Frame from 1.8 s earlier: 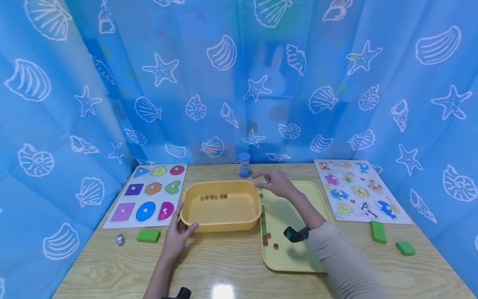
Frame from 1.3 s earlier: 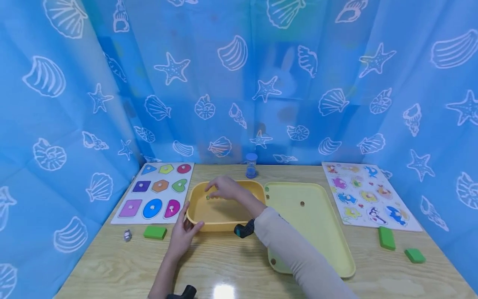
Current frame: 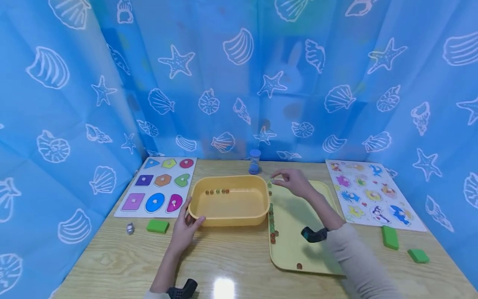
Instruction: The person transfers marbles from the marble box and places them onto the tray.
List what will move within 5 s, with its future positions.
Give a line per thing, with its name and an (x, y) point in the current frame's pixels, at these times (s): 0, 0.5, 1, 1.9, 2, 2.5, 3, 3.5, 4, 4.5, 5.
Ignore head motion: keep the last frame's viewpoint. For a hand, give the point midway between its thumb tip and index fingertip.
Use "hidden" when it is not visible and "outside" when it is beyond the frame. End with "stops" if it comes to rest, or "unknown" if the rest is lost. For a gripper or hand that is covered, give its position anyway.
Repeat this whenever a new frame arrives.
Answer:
orange glass marble: (207, 192) (207, 192) (207, 192) (204, 196) (203, 194) (252, 170) (304, 200) hidden hidden hidden hidden
green glass marble: (211, 192) (211, 192) (211, 192) (211, 192) (211, 192) (211, 192) (211, 192) (211, 192) (208, 195) (217, 188) (296, 193)
right hand: (273, 179) (288, 187) (240, 182) (209, 197) (209, 195) (251, 174) (297, 196) (237, 181) (212, 195) (221, 187) (292, 191)

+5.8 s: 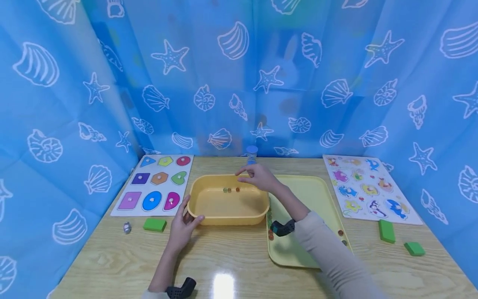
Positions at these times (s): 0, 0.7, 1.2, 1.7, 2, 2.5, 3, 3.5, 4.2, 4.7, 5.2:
green glass marble: (225, 190) (217, 190) (267, 178) hidden hidden hidden hidden hidden hidden hidden hidden
amber glass marble: (229, 190) (229, 190) (229, 190) (229, 190) (229, 190) (221, 191) (240, 183) (301, 196) (304, 204) (304, 204) hidden
red glass marble: (238, 189) (238, 189) (238, 189) (238, 189) (238, 189) (238, 189) (238, 189) (238, 189) (238, 189) (227, 195) (258, 181)
right hand: (241, 177) (220, 189) (267, 178) (291, 187) (252, 176) (226, 190) (243, 181) (300, 192) (238, 180) (231, 192) (258, 179)

